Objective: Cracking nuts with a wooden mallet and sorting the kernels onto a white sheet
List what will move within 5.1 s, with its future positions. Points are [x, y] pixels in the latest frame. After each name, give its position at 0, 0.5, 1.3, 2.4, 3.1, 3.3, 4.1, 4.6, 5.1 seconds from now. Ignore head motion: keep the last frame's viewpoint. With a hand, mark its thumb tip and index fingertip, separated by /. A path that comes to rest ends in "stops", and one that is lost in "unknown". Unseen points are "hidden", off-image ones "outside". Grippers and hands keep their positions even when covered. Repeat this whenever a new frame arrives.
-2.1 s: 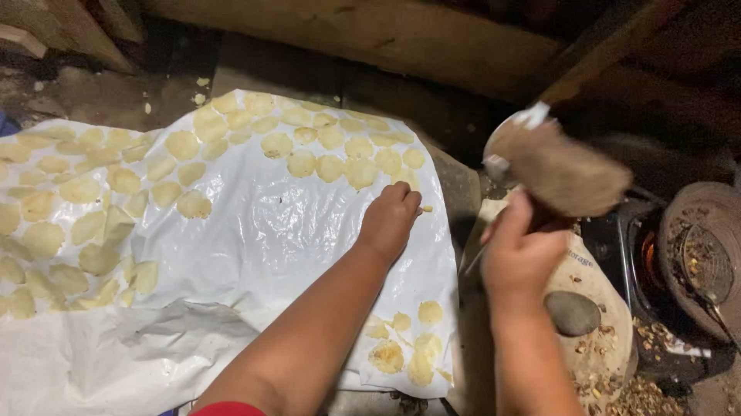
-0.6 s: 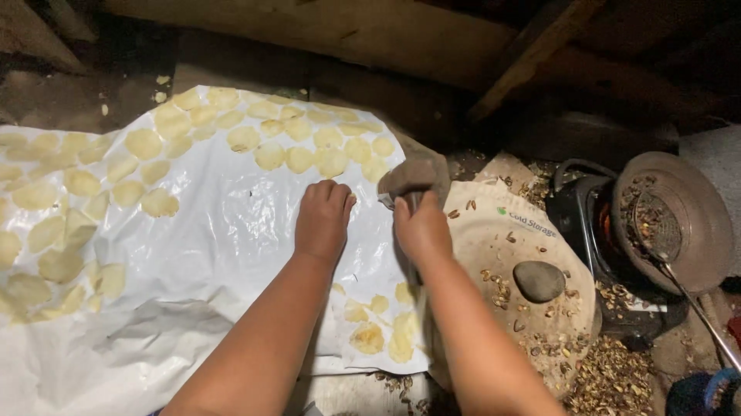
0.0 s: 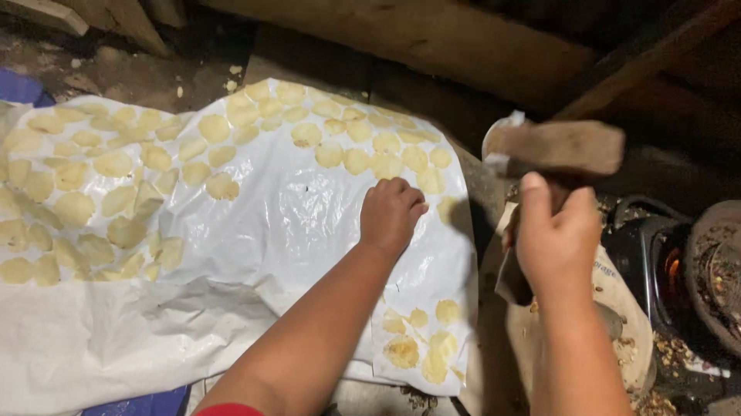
wooden mallet: [549, 159] [465, 193] [465, 186] [521, 133] [445, 177] [427, 191] [421, 160] [389, 199] [398, 202]
left hand: [425, 211]/[418, 204] [391, 204]/[390, 202] [377, 210]/[380, 203] [395, 207]/[406, 185] [363, 219]/[364, 213] [364, 207]/[369, 191] [340, 201]/[344, 178] [339, 206]/[347, 184] [353, 203]/[356, 187]
right hand: [535, 181]/[543, 203] [451, 205]/[461, 227] [446, 199]/[474, 208] [504, 158]/[526, 197] [432, 197]/[466, 194] [411, 212]/[434, 221] [406, 183]/[438, 177] [379, 223]/[407, 217] [738, 339]/outside

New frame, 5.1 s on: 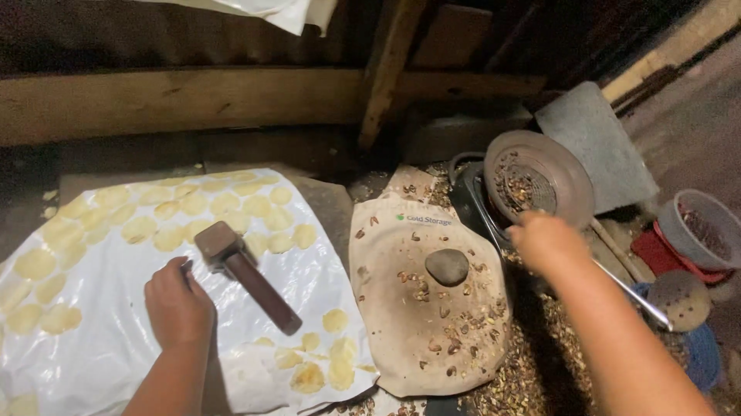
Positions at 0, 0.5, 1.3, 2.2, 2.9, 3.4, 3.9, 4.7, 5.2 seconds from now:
round grey stone: [447, 267] [447, 267] [447, 267] [492, 303] [444, 281] [441, 290] [419, 279] [424, 271] [429, 286]
left hand: [190, 278]/[186, 263] [157, 254]/[148, 243] [480, 296]/[463, 277] [425, 296]/[434, 289] [420, 288]/[414, 281] [408, 287]/[405, 282] [399, 289]/[397, 281] [395, 287]/[393, 277] [406, 290]/[402, 286]
right hand: [510, 230]/[521, 221] [536, 202]/[543, 209] [525, 180]/[526, 188] [492, 286]/[490, 276] [442, 284]/[445, 262] [437, 290]/[444, 274] [420, 287]/[421, 262] [421, 272]/[426, 252] [428, 291]/[431, 269]

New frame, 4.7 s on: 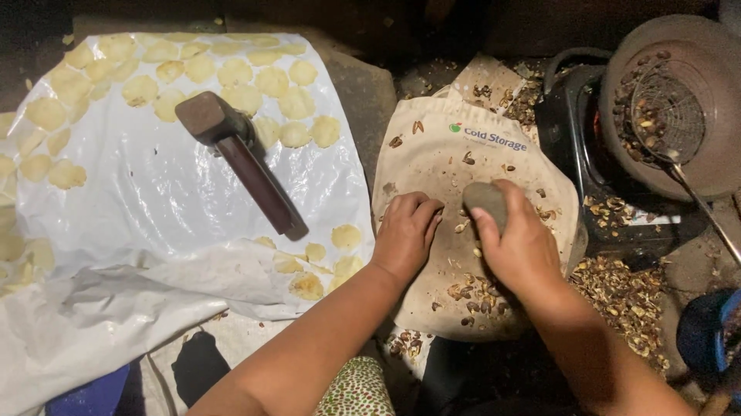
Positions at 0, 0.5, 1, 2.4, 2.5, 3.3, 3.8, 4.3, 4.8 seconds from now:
round grey stone: [485, 205] [486, 225] [476, 216] [469, 197] [467, 203] [442, 215] [458, 212] [460, 206] [436, 254]
left hand: [440, 218]/[440, 205] [454, 223]/[450, 217] [438, 215]/[441, 205] [425, 225]/[430, 210] [424, 222]/[432, 208] [414, 225]/[419, 211] [431, 208]/[427, 172] [428, 216]/[429, 197] [420, 280]/[409, 254]
right hand: [480, 209]/[495, 183] [481, 235]/[495, 207] [473, 224]/[485, 200] [464, 206]/[478, 176] [464, 211]/[476, 186] [439, 233]/[441, 200] [453, 229]/[461, 196] [456, 216]/[470, 190] [439, 266]/[444, 236]

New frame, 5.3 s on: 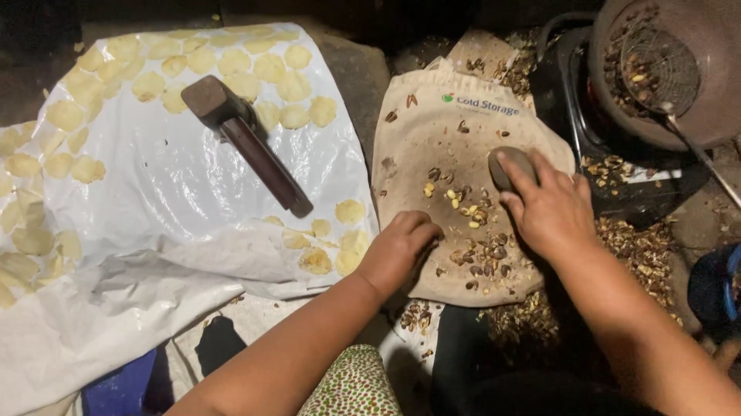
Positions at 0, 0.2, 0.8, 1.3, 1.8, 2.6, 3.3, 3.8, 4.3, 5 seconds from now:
handful of yellow nut kernels: [463, 206] [463, 206] [463, 206] [463, 206] [487, 208] [468, 209] [444, 201] [430, 200] [374, 209] hidden
left hand: [441, 242]/[439, 233] [438, 239]/[443, 234] [445, 224]/[444, 218] [455, 229]/[466, 219] [425, 215]/[418, 226] [403, 195]/[398, 207] [398, 194]/[401, 196] [377, 195]/[393, 196] [378, 188]/[396, 183] [182, 160]/[193, 155]
right hand: [506, 195]/[505, 160] [488, 221]/[487, 220] [475, 225]/[475, 219] [493, 225]/[493, 218] [477, 221]/[476, 214] [452, 219]/[458, 213] [434, 208]/[435, 198] [417, 206]/[417, 202] [498, 208]/[485, 191] [230, 147]/[265, 137]

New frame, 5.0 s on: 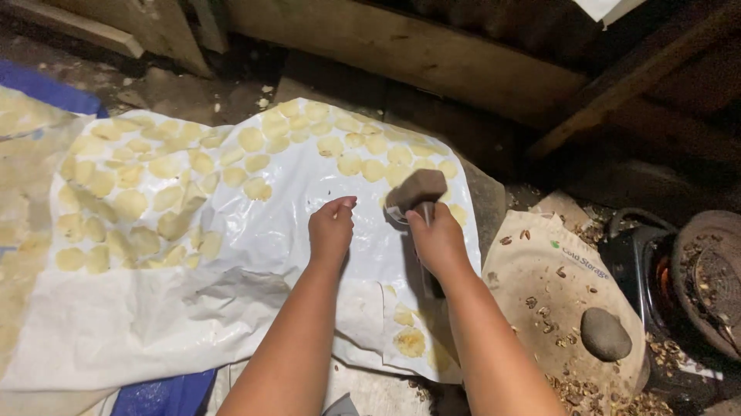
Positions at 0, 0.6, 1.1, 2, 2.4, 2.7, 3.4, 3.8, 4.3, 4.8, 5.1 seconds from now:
wooden mallet: [418, 200] [615, 236] [494, 250] [493, 235] [598, 197] [449, 237] [449, 241] [447, 230] [522, 205] [524, 178] [418, 229]
left hand: [346, 204]/[352, 202] [455, 248]/[451, 241] [424, 241]/[418, 238] [413, 240]/[408, 236] [440, 237]/[433, 231] [406, 233]/[407, 226] [408, 229]/[394, 229] [393, 225]/[393, 222] [402, 228]/[395, 222] [396, 225]/[402, 209] [370, 200]/[370, 199]
right hand: [405, 215]/[424, 216] [568, 247]/[547, 266] [478, 262]/[504, 271] [481, 247]/[501, 252] [567, 220]/[576, 217] [436, 255]/[462, 257] [436, 260]/[460, 263] [436, 248]/[460, 252] [475, 223]/[474, 230] [501, 204]/[512, 212] [410, 254]/[442, 245]

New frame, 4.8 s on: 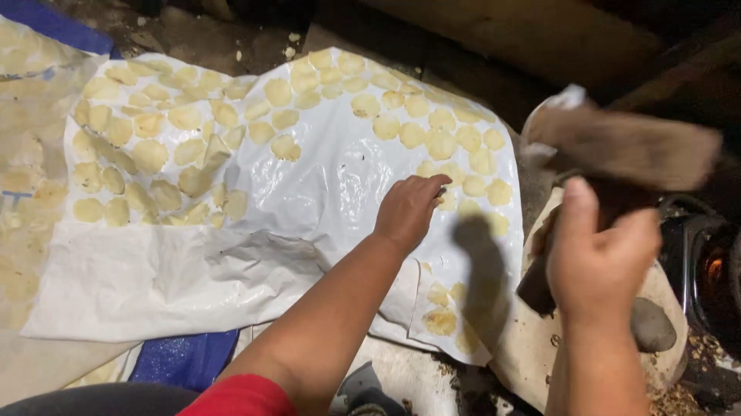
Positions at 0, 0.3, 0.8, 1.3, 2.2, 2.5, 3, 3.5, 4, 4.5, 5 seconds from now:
wooden mallet: [611, 159] [459, 206] [468, 201] [472, 191] [522, 221] [474, 209] [499, 181] [560, 154] [444, 181] [464, 165] [433, 148]
left hand: [437, 200]/[447, 184] [411, 172]/[411, 170] [428, 214]/[425, 191] [415, 207]/[418, 204] [448, 227]/[440, 227] [417, 189]/[416, 184] [410, 193]/[401, 187] [416, 192]/[420, 172] [377, 214]/[384, 206] [394, 168]/[400, 146] [375, 154]/[379, 134]
right hand: [580, 188]/[588, 197] [449, 231]/[482, 223] [453, 217]/[479, 217] [463, 212]/[487, 204] [502, 239]/[524, 246] [462, 228]/[490, 225] [467, 212]/[472, 208] [535, 169]/[537, 188] [428, 200]/[452, 202] [443, 188]/[467, 199] [421, 172]/[450, 170]

